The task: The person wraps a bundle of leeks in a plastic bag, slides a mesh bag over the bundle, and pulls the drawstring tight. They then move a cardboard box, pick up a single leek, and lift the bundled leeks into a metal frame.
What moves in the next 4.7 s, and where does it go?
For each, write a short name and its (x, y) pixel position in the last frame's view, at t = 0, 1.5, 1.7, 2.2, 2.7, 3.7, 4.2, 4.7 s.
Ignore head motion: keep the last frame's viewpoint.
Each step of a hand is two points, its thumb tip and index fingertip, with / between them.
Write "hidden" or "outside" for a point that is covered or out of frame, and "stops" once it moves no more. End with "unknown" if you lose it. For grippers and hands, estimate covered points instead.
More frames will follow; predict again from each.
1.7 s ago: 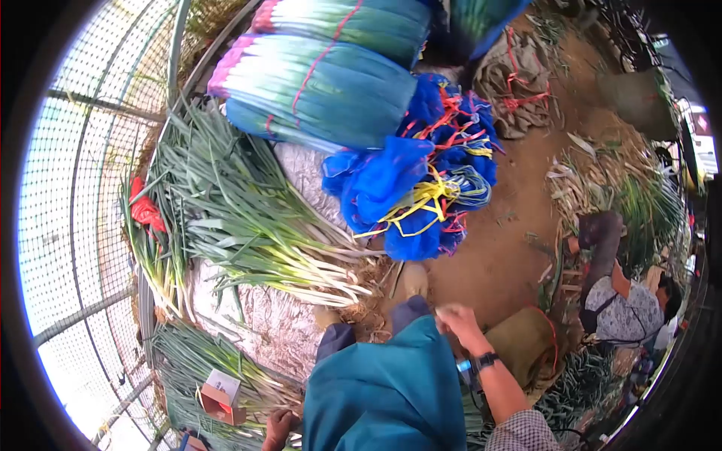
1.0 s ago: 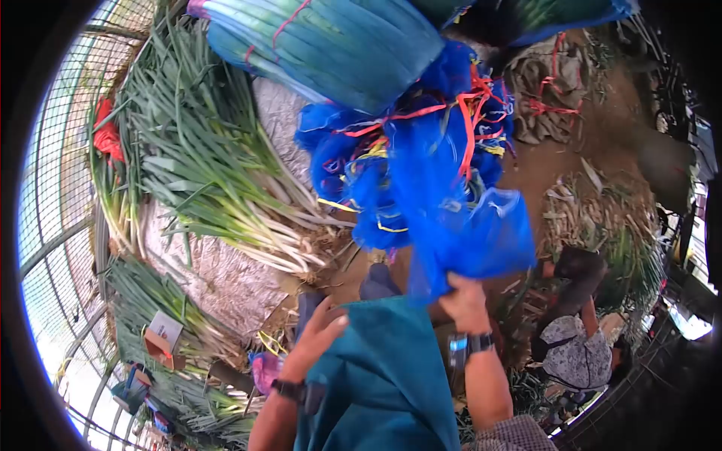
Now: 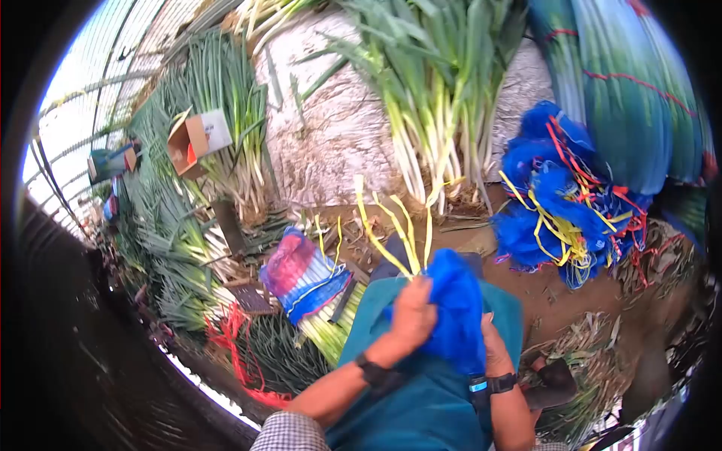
blue mesh bag with yellow drawstrings: (451, 307) (308, 257) (325, 230) (358, 118) (287, 127) (326, 96) (385, 186) (275, 211)
left hand: (430, 301)/(437, 283) (289, 265)/(313, 257) (298, 285)/(298, 274) (269, 255)/(271, 254) stops
right hand: (474, 313)/(457, 304) (309, 274)/(326, 259) (324, 236)/(330, 224) (356, 132)/(354, 120) (283, 145)/(279, 137) (315, 121)/(309, 112) (371, 173)/(366, 167) (273, 204)/(265, 203)

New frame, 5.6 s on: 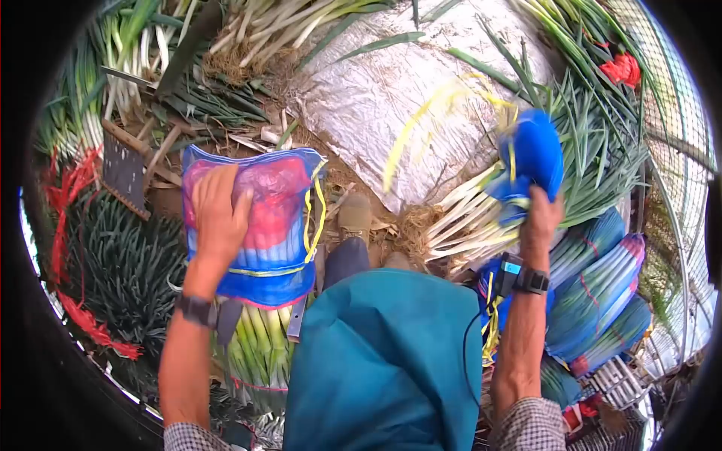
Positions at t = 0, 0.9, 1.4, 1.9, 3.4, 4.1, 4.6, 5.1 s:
blue mesh bag with yellow drawstrings: (532, 158) (463, 280) (499, 317) stops
leek bundle with mesh cover and red tie: (257, 276) (257, 276) (257, 276) (257, 276) (257, 276) (257, 276) (257, 276) (279, 334)
left hand: (247, 181)/(240, 167) (388, 382)/(387, 369) (341, 381)/(335, 370) (335, 408)/(343, 407) (297, 414)/(301, 411) (220, 377)/(220, 370) (203, 384)/(216, 381) (200, 376)/(213, 375)
right hand: (540, 185)/(543, 179) (502, 336)/(491, 323) (490, 390)/(487, 391) (408, 305)/(407, 290) (264, 313)/(264, 308) (285, 330)/(287, 325) (296, 366)/(305, 357) (318, 347)/(320, 341)

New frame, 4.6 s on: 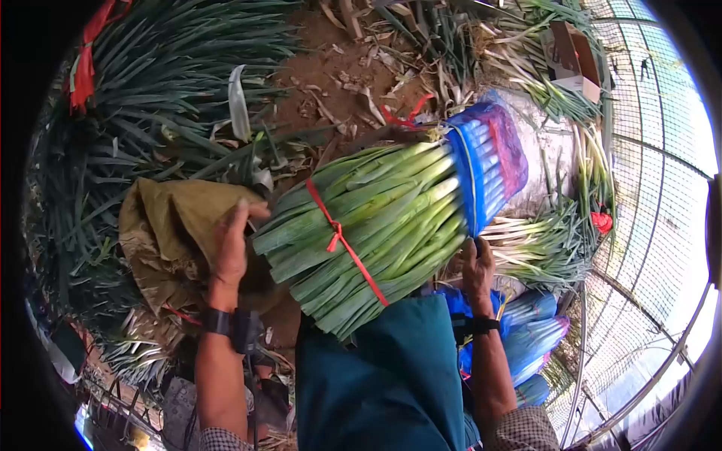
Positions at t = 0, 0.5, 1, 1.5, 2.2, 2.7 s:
leek bundle with mesh cover and red tie: (389, 214) (415, 205) (507, 183) (586, 179) (578, 147) (578, 149)
metal frame: hidden hidden hidden (495, 298) (436, 174) (435, 168)
left hand: (238, 200)/(262, 215) (232, 185)/(258, 202) (300, 119)/(316, 156) (600, 64)/(591, 75) (605, 63)/(599, 67) (606, 66)/(602, 70)
right hand: (469, 240)/(470, 237) (485, 234)/(471, 235) (520, 216)/(506, 219) (601, 210)/(590, 201) (571, 282)/(556, 261) (531, 326)/(526, 314)

